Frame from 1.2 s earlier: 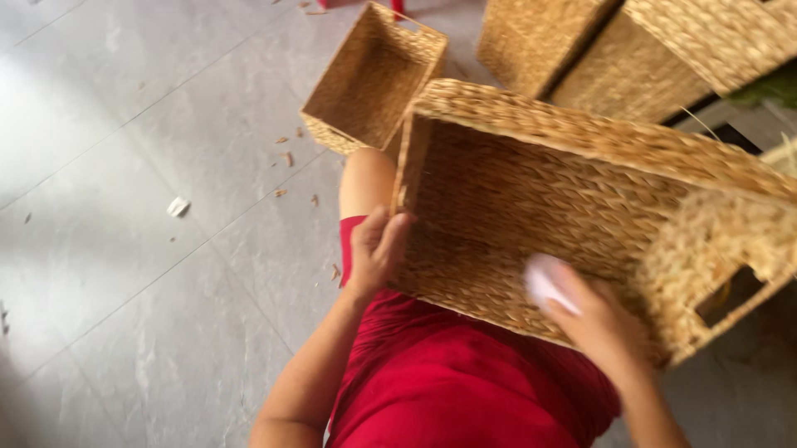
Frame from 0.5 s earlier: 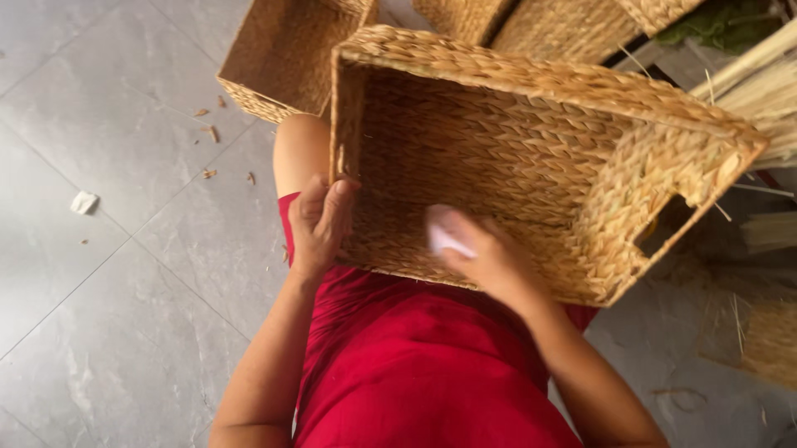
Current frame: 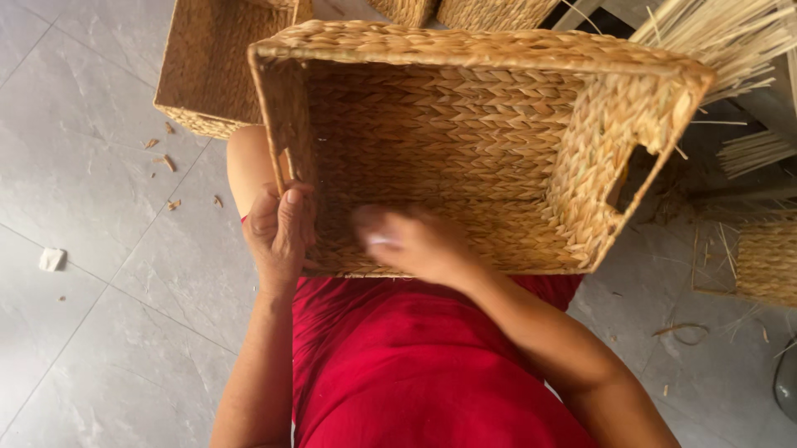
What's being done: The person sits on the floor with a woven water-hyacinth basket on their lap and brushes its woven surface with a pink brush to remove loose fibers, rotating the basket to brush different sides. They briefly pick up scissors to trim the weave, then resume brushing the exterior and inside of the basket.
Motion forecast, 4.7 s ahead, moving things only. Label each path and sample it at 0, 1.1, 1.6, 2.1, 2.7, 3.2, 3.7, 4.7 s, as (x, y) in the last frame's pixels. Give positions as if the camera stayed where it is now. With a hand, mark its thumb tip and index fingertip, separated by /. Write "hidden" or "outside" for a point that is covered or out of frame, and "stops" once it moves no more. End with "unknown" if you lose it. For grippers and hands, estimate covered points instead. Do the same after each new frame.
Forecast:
large woven basket: (455, 156) (448, 154) (455, 156) (455, 154) (467, 149) (468, 144) (432, 138) (429, 135)
pink brush: (376, 230) (326, 130) (524, 99) (366, 93) (479, 85) (383, 91) (517, 104) (519, 132)
left hand: (291, 191)/(306, 190) (294, 183)/(268, 141) (304, 186)/(286, 145) (298, 185)/(278, 144) (316, 182)/(297, 140) (331, 157)/(314, 126) (343, 149)/(315, 104) (342, 152)/(313, 106)
right hand: (374, 248)/(371, 217) (331, 170)/(334, 89) (500, 127)/(562, 70) (366, 126)/(391, 58) (457, 115)/(514, 65) (377, 122)/(392, 78) (486, 117)/(523, 71) (483, 143)/(521, 90)

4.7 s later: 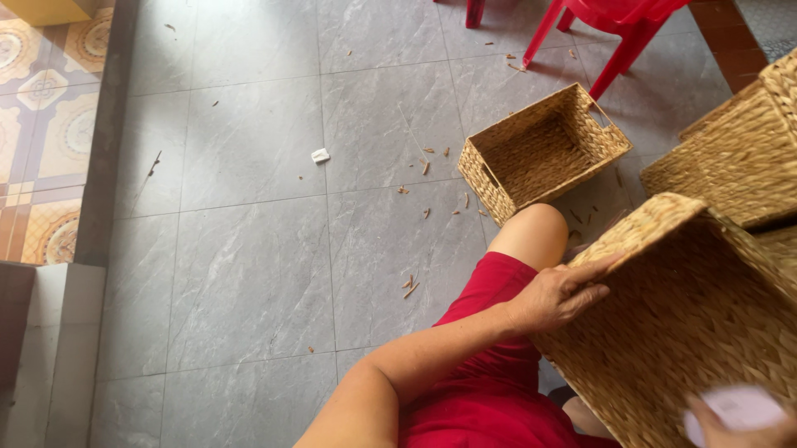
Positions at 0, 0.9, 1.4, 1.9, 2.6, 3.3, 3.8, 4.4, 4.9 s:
large woven basket: (704, 351) (716, 359) (714, 353) (716, 359) (715, 361) (748, 395) (658, 355) (652, 323) (656, 332)
pink brush: (735, 414) (764, 443) (758, 437) (751, 431) (671, 324) (628, 285) (794, 411) (612, 252) (765, 370)
left hand: (606, 293)/(622, 252) (605, 294)/(620, 253) (594, 288)/(612, 248) (601, 294)/(617, 252) (593, 286)/(608, 246) (579, 286)/(592, 255) (538, 272)/(553, 242) (545, 269)/(548, 230) (553, 274)/(557, 235)
right hand: (684, 386)/(771, 386) (723, 401)/outside (576, 304)/(612, 285) (708, 395)/outside (633, 330)/(706, 314) (615, 296)/(639, 275) (738, 387)/outside (616, 261)/(637, 250) (711, 354)/outside

